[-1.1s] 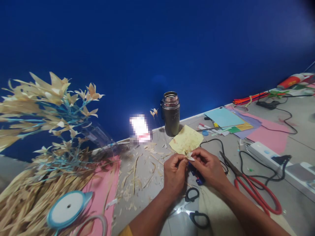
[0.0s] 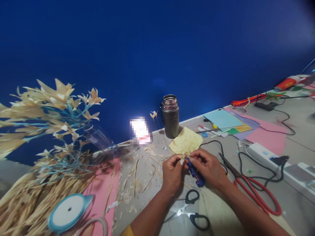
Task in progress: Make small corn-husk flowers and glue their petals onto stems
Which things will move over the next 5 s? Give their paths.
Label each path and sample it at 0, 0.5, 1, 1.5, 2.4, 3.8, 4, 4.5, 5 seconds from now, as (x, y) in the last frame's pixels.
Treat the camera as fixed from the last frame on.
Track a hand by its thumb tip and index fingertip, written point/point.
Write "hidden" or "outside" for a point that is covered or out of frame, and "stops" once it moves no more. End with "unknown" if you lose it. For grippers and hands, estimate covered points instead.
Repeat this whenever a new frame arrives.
small corn-husk flower: (185, 159) (184, 166) (188, 189) (175, 204) (149, 188) (135, 185) stops
left hand: (185, 159)/(188, 161) (181, 169)/(185, 172) (180, 193)/(181, 177) (171, 210)/(172, 204) (151, 188)/(150, 186) (139, 186)/(139, 186) (139, 187)/(140, 188) stops
right hand: (190, 158)/(190, 159) (189, 163)/(190, 166) (188, 189)/(197, 199) (176, 204)/(184, 210) (172, 171)/(174, 174) (165, 156)/(164, 155) (165, 156)/(163, 155) (159, 156)/(162, 156) (157, 153)/(161, 159)

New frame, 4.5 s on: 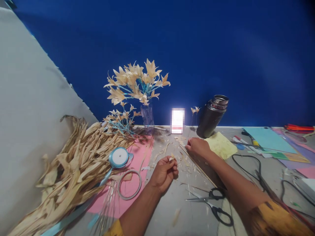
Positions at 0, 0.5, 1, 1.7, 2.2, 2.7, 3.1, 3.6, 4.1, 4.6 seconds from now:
small corn-husk flower: (172, 159) (171, 158) (172, 158) (172, 157) (172, 157) (171, 157) (172, 156) (170, 156) (181, 164) (184, 165)
small corn-husk petal: hidden hidden hidden hidden hidden hidden hidden (191, 147) (192, 169) (203, 171)
left hand: (177, 161)/(173, 162) (177, 160)/(174, 161) (177, 160)/(174, 162) (177, 159)/(173, 161) (176, 159)/(172, 160) (176, 159)/(172, 160) (177, 159)/(173, 160) (175, 157)/(171, 159) (186, 167)/(180, 165) (190, 168)/(183, 166)
right hand: (188, 146)/(189, 147) (192, 142)/(192, 148) (194, 149)/(194, 152) (192, 147)/(192, 149) (194, 145)/(192, 146) (193, 148)/(193, 149) (195, 150)/(194, 150) (193, 147)/(191, 150) (196, 171)/(194, 176) (208, 172)/(205, 176)

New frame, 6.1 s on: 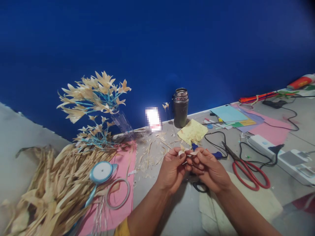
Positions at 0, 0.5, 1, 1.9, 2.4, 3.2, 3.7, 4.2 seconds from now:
small corn-husk flower: (182, 152) (185, 151) (185, 152) (180, 150) (187, 154) (180, 134) (183, 131) (184, 132)
blue hot glue gun: (207, 153) (207, 153) (207, 153) (207, 153) (207, 153) (201, 152) (203, 145) (203, 146)
left hand: (188, 154)/(186, 153) (190, 151)/(185, 151) (191, 151)/(185, 152) (186, 149)/(182, 150) (190, 153)/(186, 153) (182, 132)/(178, 133) (186, 129)/(182, 132) (187, 130)/(183, 133)
right hand: (198, 154)/(197, 156) (195, 154)/(194, 156) (196, 154)/(194, 158) (194, 156)/(194, 160) (192, 156)/(192, 160) (213, 159)/(203, 150) (202, 150)/(200, 148) (205, 151)/(200, 149)

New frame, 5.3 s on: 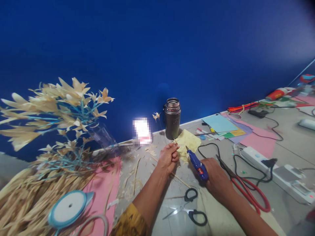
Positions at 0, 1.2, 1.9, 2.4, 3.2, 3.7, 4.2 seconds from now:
small corn-husk flower: (176, 145) (180, 147) (193, 154) (200, 161) (221, 185) (224, 195) (225, 192)
blue hot glue gun: (198, 166) (196, 172) (210, 184) (240, 210) stops
left hand: (180, 144)/(175, 146) (183, 145)/(179, 147) (195, 152)/(190, 152) (200, 158)/(196, 157) (215, 181)/(213, 176) (215, 186)/(224, 168) (219, 186)/(227, 186)
right hand: (205, 171)/(197, 167) (203, 172)/(195, 161) (196, 155)/(197, 153) (213, 157)/(212, 157) (233, 178)/(225, 167) (237, 187)/(223, 176) (238, 192)/(223, 181)

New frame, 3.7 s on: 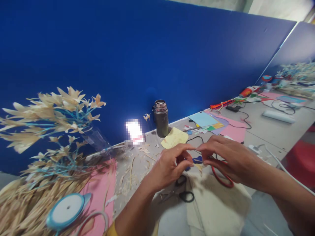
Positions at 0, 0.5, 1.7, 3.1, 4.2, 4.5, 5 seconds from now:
small corn-husk flower: (198, 167) (198, 164) (190, 157) (195, 157) (184, 150) (179, 151) (172, 161)
left hand: (192, 162)/(197, 148) (194, 161)/(200, 160) (191, 157)/(185, 154) (194, 158)/(189, 156) (184, 148)/(182, 149) (183, 153)/(178, 155) (177, 162)/(173, 163)
right hand: (206, 159)/(197, 154) (206, 162)/(197, 157) (196, 153)/(197, 163) (196, 151)/(197, 159) (194, 146)/(193, 154) (188, 149)/(185, 152) (182, 161)/(178, 163)

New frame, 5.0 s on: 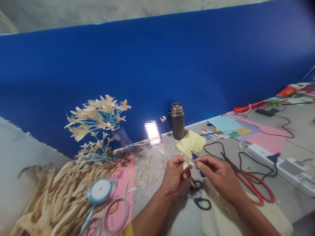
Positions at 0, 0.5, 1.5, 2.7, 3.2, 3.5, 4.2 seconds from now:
small corn-husk flower: (188, 162) (170, 168) (174, 171) (175, 174) (179, 170) (177, 171) (172, 171)
left hand: (192, 163)/(188, 165) (173, 170)/(171, 171) (175, 174)/(171, 175) (176, 179)/(173, 172) (174, 174)/(173, 174) (177, 176)/(176, 171) (175, 176)/(173, 178)
right hand: (197, 163)/(194, 165) (181, 165)/(179, 167) (177, 174)/(177, 179) (177, 178)/(179, 185) (178, 173)/(180, 178) (178, 175)/(180, 179) (177, 177)/(178, 177)

